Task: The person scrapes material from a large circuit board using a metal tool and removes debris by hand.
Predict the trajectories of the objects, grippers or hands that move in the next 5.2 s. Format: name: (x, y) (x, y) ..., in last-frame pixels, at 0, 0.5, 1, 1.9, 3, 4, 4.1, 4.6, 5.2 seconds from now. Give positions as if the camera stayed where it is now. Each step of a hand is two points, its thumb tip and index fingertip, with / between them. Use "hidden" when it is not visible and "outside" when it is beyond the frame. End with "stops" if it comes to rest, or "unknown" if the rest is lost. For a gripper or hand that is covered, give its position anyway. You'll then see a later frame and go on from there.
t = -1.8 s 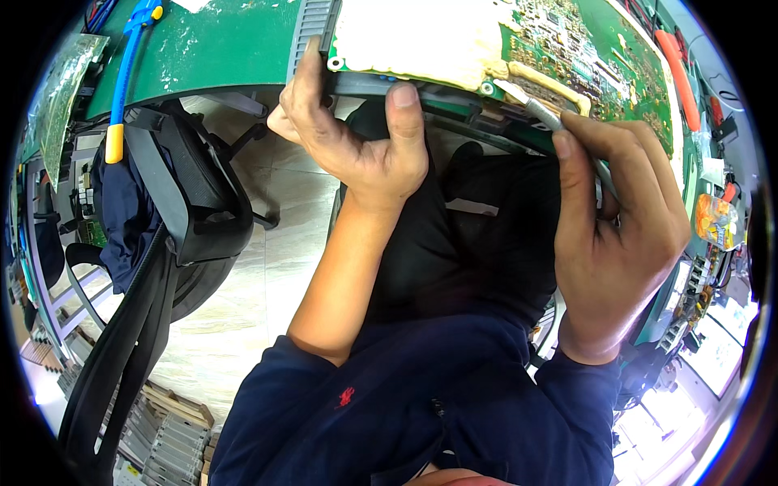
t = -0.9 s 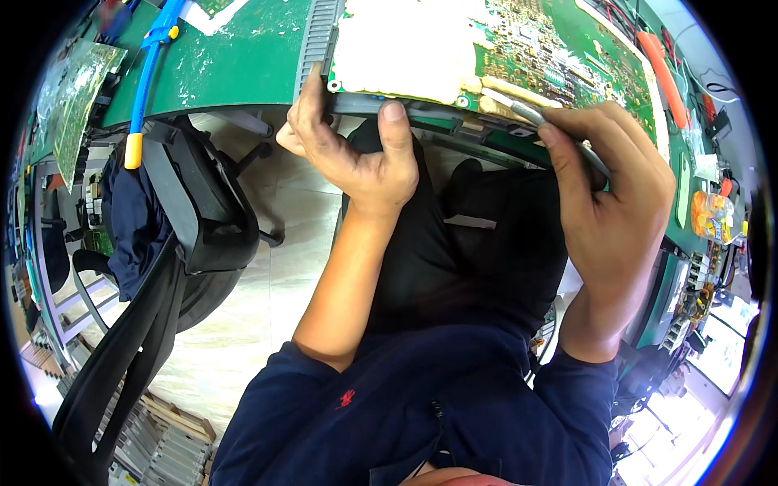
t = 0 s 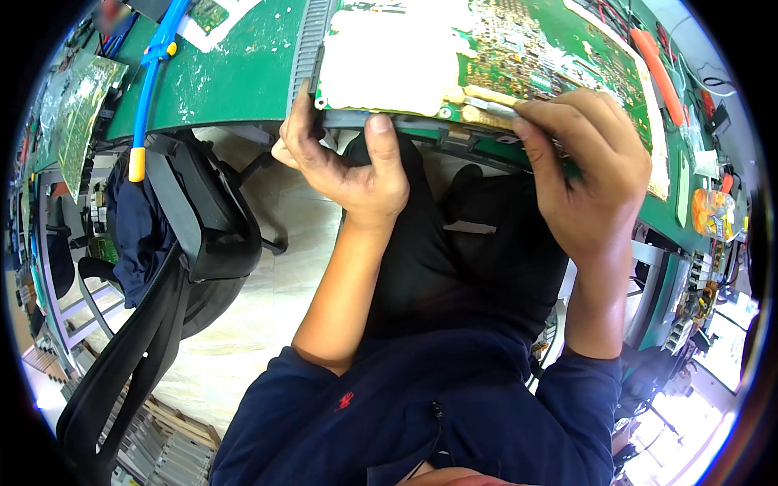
silver metal craft knife: (541, 123) (563, 132) (563, 132) (563, 132) (529, 117) (533, 113) (536, 111) (542, 118) (549, 105)
left hand: (389, 115)/(297, 86) (367, 112)/(286, 84) (368, 115)/(279, 86) (372, 111)/(293, 84) (405, 123)/(294, 94) (408, 121)/(295, 89) (411, 121)/(297, 87) (409, 118)/(296, 88) (423, 167)/(380, 136)
right hand: (531, 121)/(536, 105) (672, 226)/(715, 191) (669, 244)/(708, 215) (597, 180)/(621, 141) (548, 130)/(561, 117) (551, 120)/(567, 105) (550, 117)/(563, 103) (548, 123)/(561, 118) (555, 99)/(564, 104)

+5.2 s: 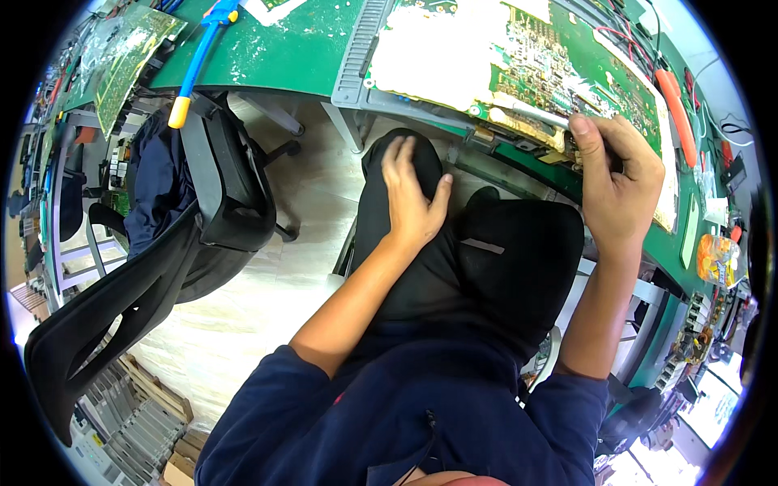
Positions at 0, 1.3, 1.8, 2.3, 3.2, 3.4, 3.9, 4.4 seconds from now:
silver metal craft knife: (566, 123) (556, 86) (554, 91) (557, 89) (563, 93) (558, 92) (557, 91) (554, 86)
left hand: (445, 174)/(409, 138) (482, 207)/(476, 190) stops
right hand: (573, 119)/(581, 126) (545, 91)/(557, 79) (549, 96)/(562, 89) (547, 96)/(560, 82) (537, 91)/(554, 89) (540, 93)/(555, 85) (531, 91)/(550, 89) (530, 87)/(549, 82)

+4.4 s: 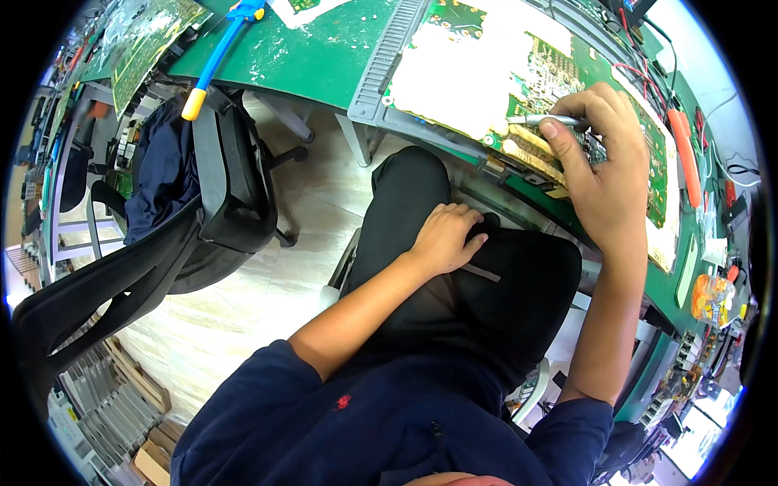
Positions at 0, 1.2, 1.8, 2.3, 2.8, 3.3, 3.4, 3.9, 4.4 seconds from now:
silver metal craft knife: (571, 122) (562, 115) (560, 116) (576, 109) (550, 126) (586, 109) (576, 116) (559, 126) (558, 126)
right hand: (547, 120)/(566, 117) (512, 135)/(540, 112) (510, 135)/(541, 113) (536, 112)/(567, 107) (502, 137)/(514, 115) (532, 125)/(547, 93) (522, 132)/(536, 103) (525, 139)/(526, 119) (538, 142)/(523, 117)

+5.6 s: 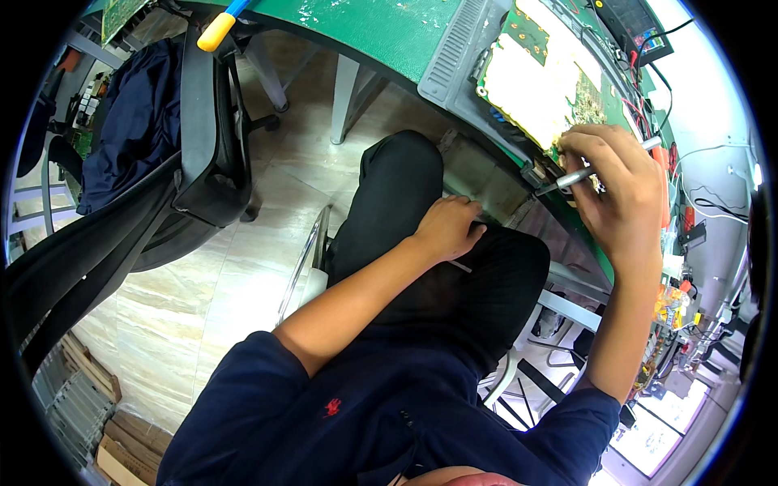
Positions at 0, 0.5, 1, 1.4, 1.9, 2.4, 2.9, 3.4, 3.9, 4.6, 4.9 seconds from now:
silver metal craft knife: (594, 168) (595, 144) (597, 158) (597, 161) (592, 161) (598, 149) (593, 162) (589, 142) (665, 220) (646, 277) (644, 278)
right hand: (572, 152)/(570, 135) (573, 149)/(572, 130) (571, 152)/(570, 128) (577, 157)/(570, 134) (574, 155)/(571, 133) (582, 147)/(576, 127) (576, 147)/(559, 111) (571, 122)/(565, 104) (652, 187)/(656, 173) (643, 269)/(646, 263) (639, 268)/(640, 262)

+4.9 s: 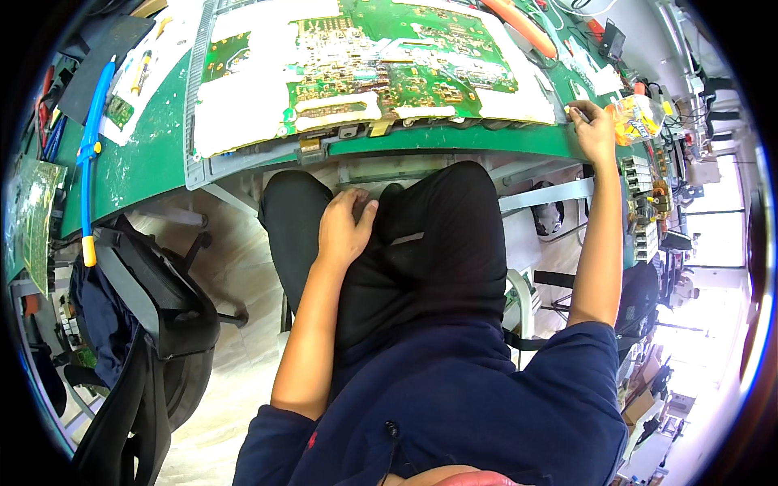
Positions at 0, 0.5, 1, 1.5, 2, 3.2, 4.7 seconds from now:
silver metal craft knife: (583, 115) (582, 116) (497, 55) (350, 71) (360, 76) (351, 80) (349, 73)
right hand: (570, 111)/(568, 105) (573, 112)/(578, 105) (471, 73)/(468, 34) (340, 83)/(323, 71) (345, 85)/(330, 76) (318, 95)/(314, 86) (310, 96)/(310, 86)

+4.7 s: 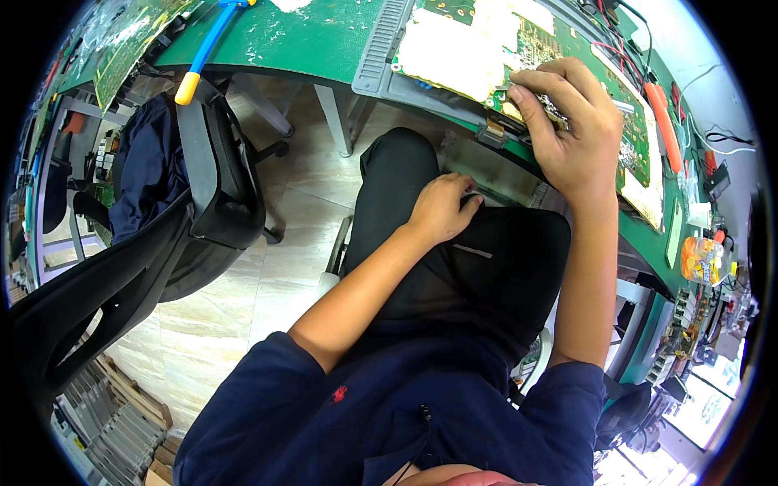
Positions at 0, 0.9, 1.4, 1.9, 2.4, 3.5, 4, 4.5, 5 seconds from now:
large green circuit board: (541, 61) (541, 61) (541, 61) (541, 61) (541, 61) (590, 2) outside (589, 7) (589, 59)
silver metal craft knife: (559, 95) (553, 93) (542, 83) (568, 90) (639, 212) hidden hidden hidden hidden
left hand: (478, 201)/(471, 190) (477, 192)/(470, 180) (480, 193)/(475, 183) (484, 195)/(478, 184) (424, 147)/(413, 138) outside outside outside (458, 9)/outside
right hand: (516, 89)/(522, 81) (494, 115)/(517, 61) (503, 104)/(502, 57) (503, 108)/(510, 60) (596, 185)/(626, 168) (687, 65)/(689, 73) (681, 44)/(680, 61) (688, 68)/(688, 83) (681, 128)/(688, 132)

